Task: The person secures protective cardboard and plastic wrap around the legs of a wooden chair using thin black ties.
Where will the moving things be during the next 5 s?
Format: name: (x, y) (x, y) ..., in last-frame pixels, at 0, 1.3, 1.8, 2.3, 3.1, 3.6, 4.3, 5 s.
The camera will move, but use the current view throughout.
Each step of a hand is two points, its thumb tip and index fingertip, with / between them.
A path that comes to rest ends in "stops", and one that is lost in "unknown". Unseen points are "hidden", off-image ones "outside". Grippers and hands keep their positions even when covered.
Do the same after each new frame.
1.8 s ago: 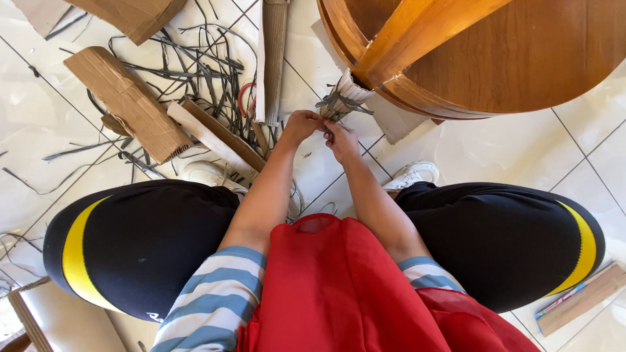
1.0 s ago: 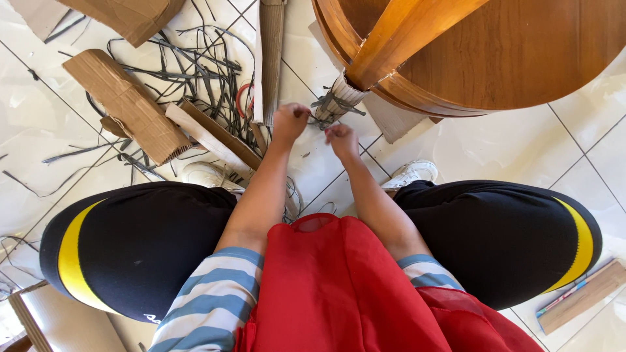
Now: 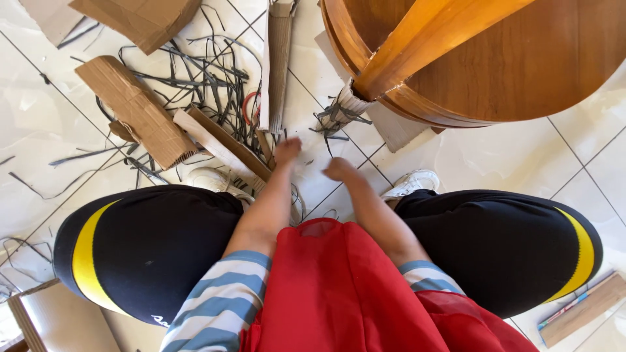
wooden chair with round seat: (469, 47) outside outside outside outside outside outside outside
left hand: (288, 144)/(289, 145) (311, 78)/(311, 80) (345, 82)/(346, 86) (356, 69)/(367, 80) (329, 14)/(358, 30) (320, 29)/(347, 37) (333, 56)/(349, 51) (341, 63)/(353, 54)
right hand: (323, 172)/(333, 169) (361, 79)/(318, 57) (381, 93)/(345, 97) (395, 105)/(355, 104) (412, 108)/(381, 110) (428, 94)/(394, 99) (456, 76)/(408, 66) (461, 78)/(415, 61)

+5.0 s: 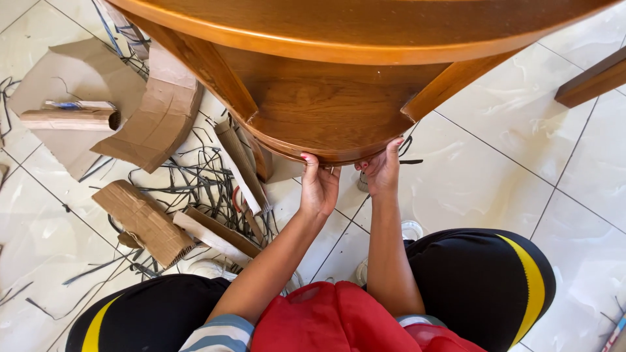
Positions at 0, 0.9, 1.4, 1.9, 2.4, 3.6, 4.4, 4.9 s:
wooden chair with round seat: (337, 68) (356, 89) (356, 89) (356, 89) (356, 89) (356, 78) (356, 84) (328, 80)
white and brown cardboard sleeve: (240, 166) (240, 166) (240, 166) (237, 186) (176, 240) stops
left hand: (301, 148)/(313, 137) (293, 229)/(291, 227) (284, 223)/(266, 209) (295, 220)/(300, 220) (244, 142)/(229, 126) (286, 145)/(253, 126) (255, 124)/(279, 118) (247, 144)/(270, 134)
right hand: (408, 136)/(372, 128) (302, 229)/(307, 229) (310, 234)/(312, 233) (294, 193)/(298, 190) (312, 166)/(314, 166) (400, 164)/(385, 150) (356, 174)/(357, 159) (356, 167)/(351, 153)

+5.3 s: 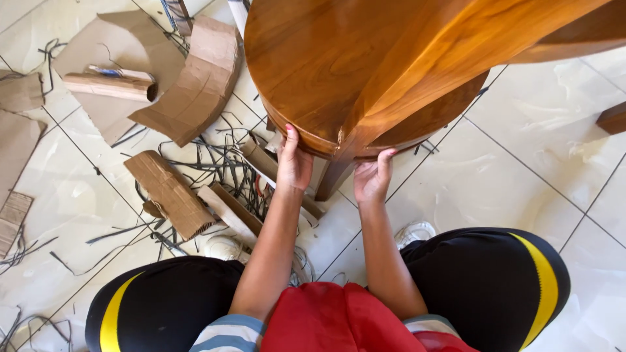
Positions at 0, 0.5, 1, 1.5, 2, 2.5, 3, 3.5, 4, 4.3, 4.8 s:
wooden chair with round seat: (370, 61) (375, 63) (368, 74) (373, 81) (374, 91) stops
white and brown cardboard sleeve: (270, 171) (270, 171) (270, 171) (217, 177) (238, 191) (257, 191) (213, 181) (243, 186) (263, 191) (260, 196) (287, 193)
left hand: (290, 125)/(294, 117) (349, 145)/(302, 125) (351, 143)/(302, 124) (340, 151)/(329, 138) (279, 179)/(297, 156) (265, 167)/(273, 148) (203, 147)/(218, 137) (277, 152)/(284, 151) (300, 164)/(312, 162) (309, 168)/(320, 173) (315, 175)/(317, 160)
right hand: (393, 148)/(383, 135) (373, 149)/(372, 146) (318, 203)/(323, 205) (304, 208)/(308, 207) (308, 176)/(309, 173) (313, 154)/(304, 153) (310, 191)/(323, 165) (334, 196)/(327, 161) (315, 193)/(299, 165) (328, 192)/(304, 184) (338, 192)/(312, 192)

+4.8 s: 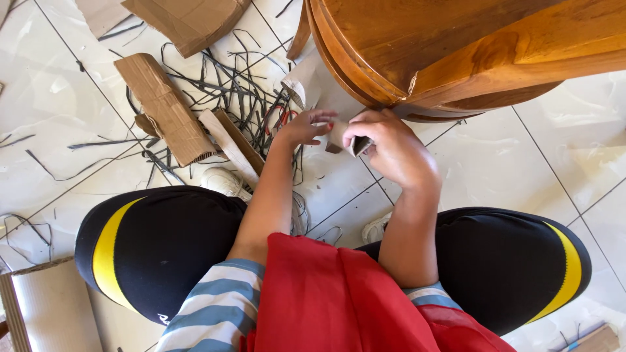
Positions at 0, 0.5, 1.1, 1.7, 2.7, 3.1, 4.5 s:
white and brown cardboard sleeve: (344, 137) (356, 144) (354, 140) (349, 136) (364, 129) (360, 124) (358, 133)
left hand: (331, 127)/(335, 112) (348, 154)/(343, 134) (339, 148)/(334, 134) (350, 102)/(360, 100) (378, 132)/(360, 102) (347, 147)/(330, 126) (325, 182)/(317, 176)
right hand: (372, 148)/(345, 143) (388, 151)/(369, 142) (373, 153)/(357, 135) (361, 151)/(368, 132) (398, 115)/(404, 111) (371, 160)/(368, 161) (333, 183)/(330, 180)

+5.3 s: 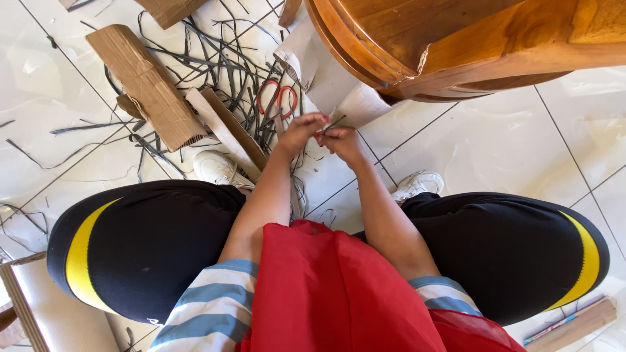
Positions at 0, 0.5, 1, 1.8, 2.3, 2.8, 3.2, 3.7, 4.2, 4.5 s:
white and brown cardboard sleeve: (358, 108) (358, 108) (358, 108) (364, 98) (362, 97) (359, 100) (364, 97) (365, 96) (369, 92) (369, 92)
thin black tie: (331, 125) (321, 118) (381, 117) hidden hidden (320, 84) (323, 76) (342, 98) (360, 123) (361, 125)
left hand: (327, 119)/(328, 120) (293, 68)/(292, 66) (305, 84)/(296, 57) (372, 112)/(363, 82) (357, 115)/(364, 85) (341, 76)/(347, 69) (341, 82)/(343, 74) (351, 111)/(356, 100) (347, 92)/(355, 107) (354, 95)/(349, 112)
right hand: (320, 141)/(320, 142) (323, 131)/(319, 135) (412, 122)/(412, 130) (351, 110)/(372, 94) (350, 106)/(370, 84) (349, 104)/(375, 79) (358, 93)/(390, 97) (360, 104)/(385, 91) (382, 96)/(388, 106) (382, 96)/(388, 97)

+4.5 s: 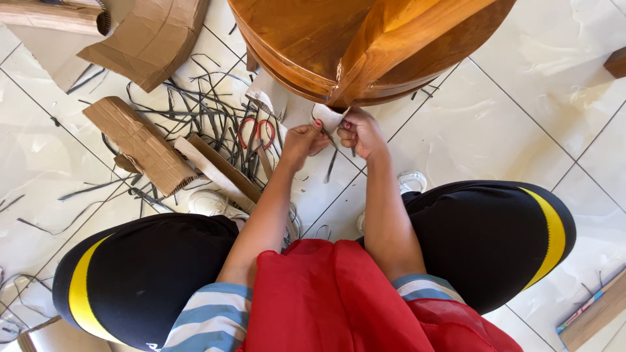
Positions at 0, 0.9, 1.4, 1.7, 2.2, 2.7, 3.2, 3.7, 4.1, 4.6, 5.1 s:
thin black tie: (333, 145) (351, 130) (356, 125) (349, 131) (342, 133) (333, 143) (332, 139) (337, 127) (340, 125) (335, 120) (328, 121)
left hand: (320, 120)/(321, 135) (337, 124)/(337, 125) (345, 124)/(342, 125) (344, 125)/(340, 127) (346, 129)/(343, 131) (342, 135)/(340, 136) (338, 135)/(336, 137) (333, 129)/(332, 134) (333, 128)/(333, 134) (315, 117)/(318, 125) (320, 129)/(320, 138)
right hand: (343, 115)/(349, 115) (361, 123)/(354, 125) (367, 123)/(364, 119) (348, 137)/(350, 132) (350, 127)/(351, 123) (339, 132)/(343, 136) (337, 123)/(349, 131) (351, 115)/(347, 120) (363, 119)/(361, 121) (363, 105)/(363, 108) (358, 96)/(363, 103)

